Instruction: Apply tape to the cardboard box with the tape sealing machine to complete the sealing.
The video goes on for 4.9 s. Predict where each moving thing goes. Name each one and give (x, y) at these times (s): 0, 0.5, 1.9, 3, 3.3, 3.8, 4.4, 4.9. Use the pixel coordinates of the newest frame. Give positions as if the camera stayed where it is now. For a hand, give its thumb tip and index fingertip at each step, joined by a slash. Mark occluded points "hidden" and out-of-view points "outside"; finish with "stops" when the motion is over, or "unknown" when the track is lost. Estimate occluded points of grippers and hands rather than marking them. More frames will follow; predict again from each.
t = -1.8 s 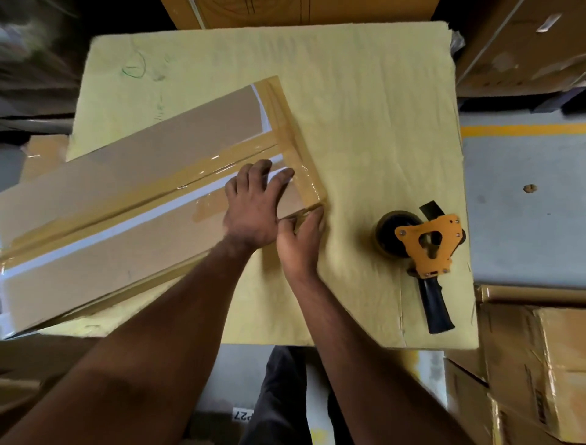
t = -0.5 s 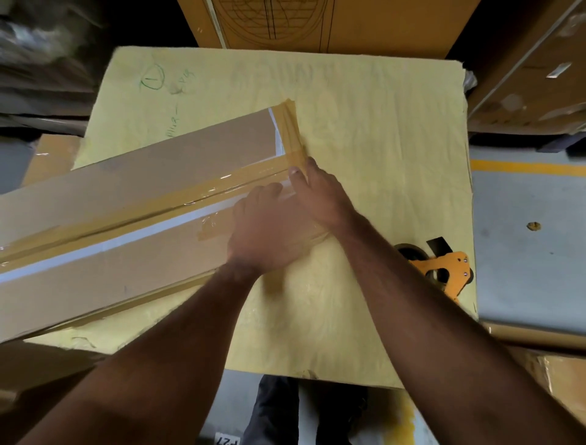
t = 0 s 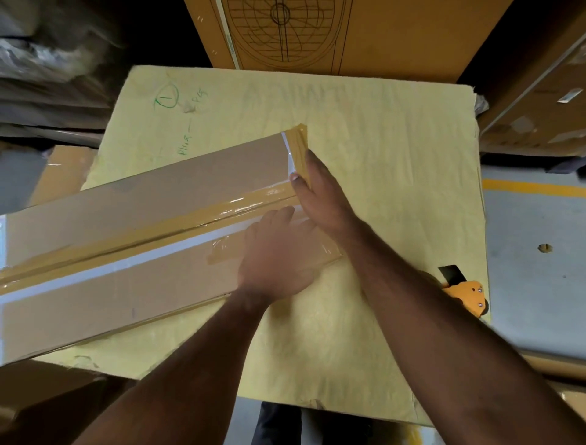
long taped cardboard box with white strips: (163, 240) (165, 238) (164, 236) (163, 222) (167, 219) (208, 183) (229, 193) (210, 218)
left hand: (309, 272)/(304, 222) (309, 272)/(307, 222) (312, 269)/(300, 208) (345, 284)/(298, 226) (329, 293)/(299, 236) (236, 359)/(257, 304) (199, 320)/(181, 270) (117, 305)/(109, 262)
right hand: (293, 174)/(306, 155) (287, 131)/(303, 141) (304, 171)/(306, 164) (329, 235)/(331, 206) (305, 175)/(317, 161) (326, 270)/(342, 271) (190, 381)/(190, 379) (231, 314)/(256, 260)

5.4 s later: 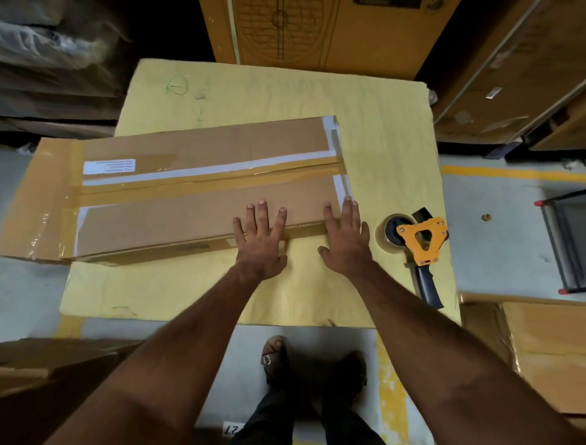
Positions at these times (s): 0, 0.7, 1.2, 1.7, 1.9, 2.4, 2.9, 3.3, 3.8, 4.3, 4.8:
long taped cardboard box with white strips: (211, 184) (188, 183) stops
orange handheld tape dispenser: (419, 241) (407, 238) (414, 208) (438, 133) (429, 106) (379, 86) (378, 117) (367, 137) (354, 185) (356, 186) (359, 184)
left hand: (288, 255)/(280, 206) (409, 301)/(414, 275) (406, 265)/(402, 272) (431, 129)/(463, 152) (402, 120)/(419, 133) (335, 89)/(336, 92) (330, 110)/(332, 113) (326, 110)/(326, 113) (318, 105)/(321, 108) (326, 100)/(324, 105) (327, 94)/(326, 100)
right hand: (319, 247)/(330, 203) (416, 290)/(433, 279) (429, 255)/(434, 259) (473, 212)/(473, 219) (453, 179)/(452, 187) (381, 133)/(384, 147) (373, 150)/(377, 163) (367, 165)/(366, 171) (352, 206)/(353, 203) (354, 207)/(354, 205) (355, 205)/(354, 200)

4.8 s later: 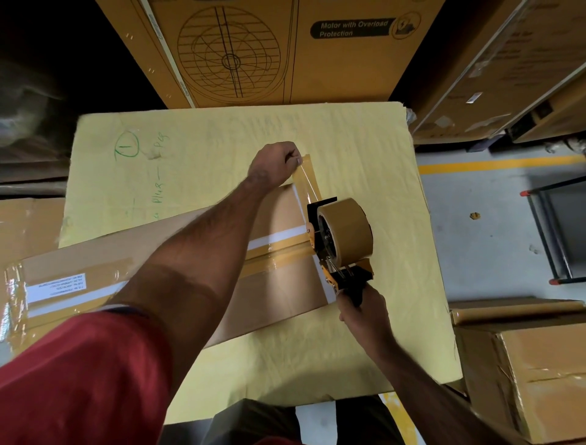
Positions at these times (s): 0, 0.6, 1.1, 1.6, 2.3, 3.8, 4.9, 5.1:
long taped cardboard box with white strips: (137, 266) (137, 266) (137, 266) (137, 266) (177, 268) (166, 277) (169, 275) (164, 278)
orange handheld tape dispenser: (342, 245) (340, 248) (339, 254) (346, 277) (358, 324) (342, 308) (390, 303) (403, 309)
left hand: (295, 160)/(295, 164) (297, 178)/(290, 186) (307, 197)/(294, 181) (306, 197)/(283, 188) (321, 295)/(318, 267) (312, 281)/(309, 254) (320, 295)/(309, 257) (318, 282)/(309, 254)
right hand: (340, 294)/(338, 294) (331, 291)/(334, 293) (335, 295)/(335, 303) (344, 326)/(346, 328) (358, 378)/(354, 377) (324, 356)/(332, 362) (398, 350)/(421, 336) (365, 346)/(378, 322)

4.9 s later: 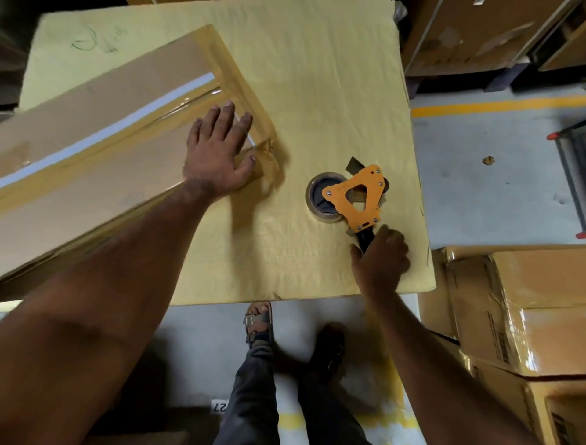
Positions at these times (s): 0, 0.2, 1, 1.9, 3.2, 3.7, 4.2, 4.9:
long taped cardboard box with white strips: (105, 151) (99, 151) (101, 149) (99, 166) (106, 175) (102, 176) (101, 171) (100, 143)
left hand: (253, 157)/(244, 118) (246, 134)/(245, 115) (242, 134)/(243, 114) (243, 132)/(212, 97) (241, 132)/(210, 96) (242, 131)/(213, 98) (237, 130)/(216, 101) (235, 236)/(212, 196)
right hand: (356, 247)/(385, 233) (302, 214)/(322, 194) (268, 123)/(265, 151) (231, 80)/(249, 91) (183, 12)/(199, 8) (193, 29)/(210, 40) (232, 97)/(245, 97) (236, 263)/(244, 266)

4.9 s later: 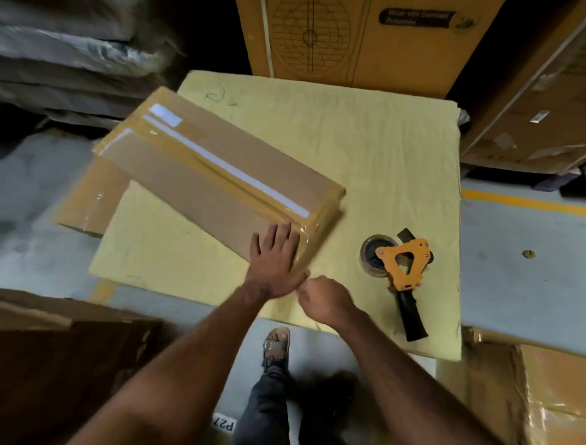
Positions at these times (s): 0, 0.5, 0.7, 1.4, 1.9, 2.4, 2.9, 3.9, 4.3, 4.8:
long taped cardboard box with white strips: (220, 174) (205, 185) (201, 192) (190, 193) (170, 182) (73, 163) (2, 126) (54, 151) (53, 149) (63, 163)
left hand: (306, 269)/(294, 234) (225, 299)/(219, 268) (196, 290)/(170, 285) (164, 277)/(183, 286) (120, 246)/(131, 248) outside/(10, 237) outside (5, 176)/(14, 172) (24, 189)/(28, 182) (19, 203)/(24, 199)
right hand: (305, 291)/(307, 295) (288, 248)/(305, 229) (268, 268)/(293, 250) (242, 259)/(256, 243) (199, 217)/(224, 214) (97, 187)/(142, 187) (10, 126)/(59, 136) (67, 153)/(100, 161) (84, 154)/(98, 154) (91, 205)/(98, 208)

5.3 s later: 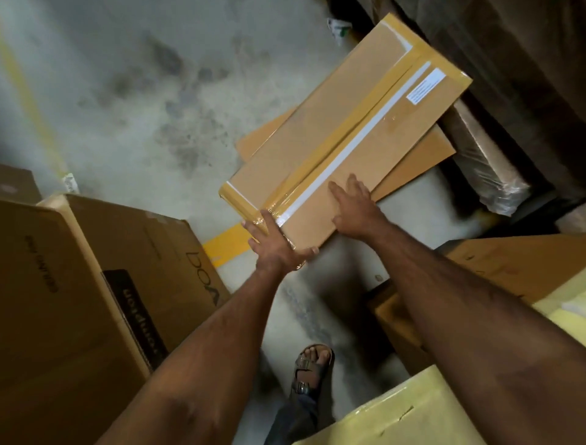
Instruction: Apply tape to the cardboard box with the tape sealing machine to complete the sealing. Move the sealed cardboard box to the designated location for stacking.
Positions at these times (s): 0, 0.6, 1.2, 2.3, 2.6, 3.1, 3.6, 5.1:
long taped cardboard box with white strips: (346, 142) (357, 142) (391, 179) stops
left hand: (317, 249)/(263, 211) (287, 243)/(287, 200) (353, 287)/(331, 245) unknown
right hand: (337, 217)/(334, 179) (332, 244)/(328, 199) (356, 288)/(361, 234) unknown

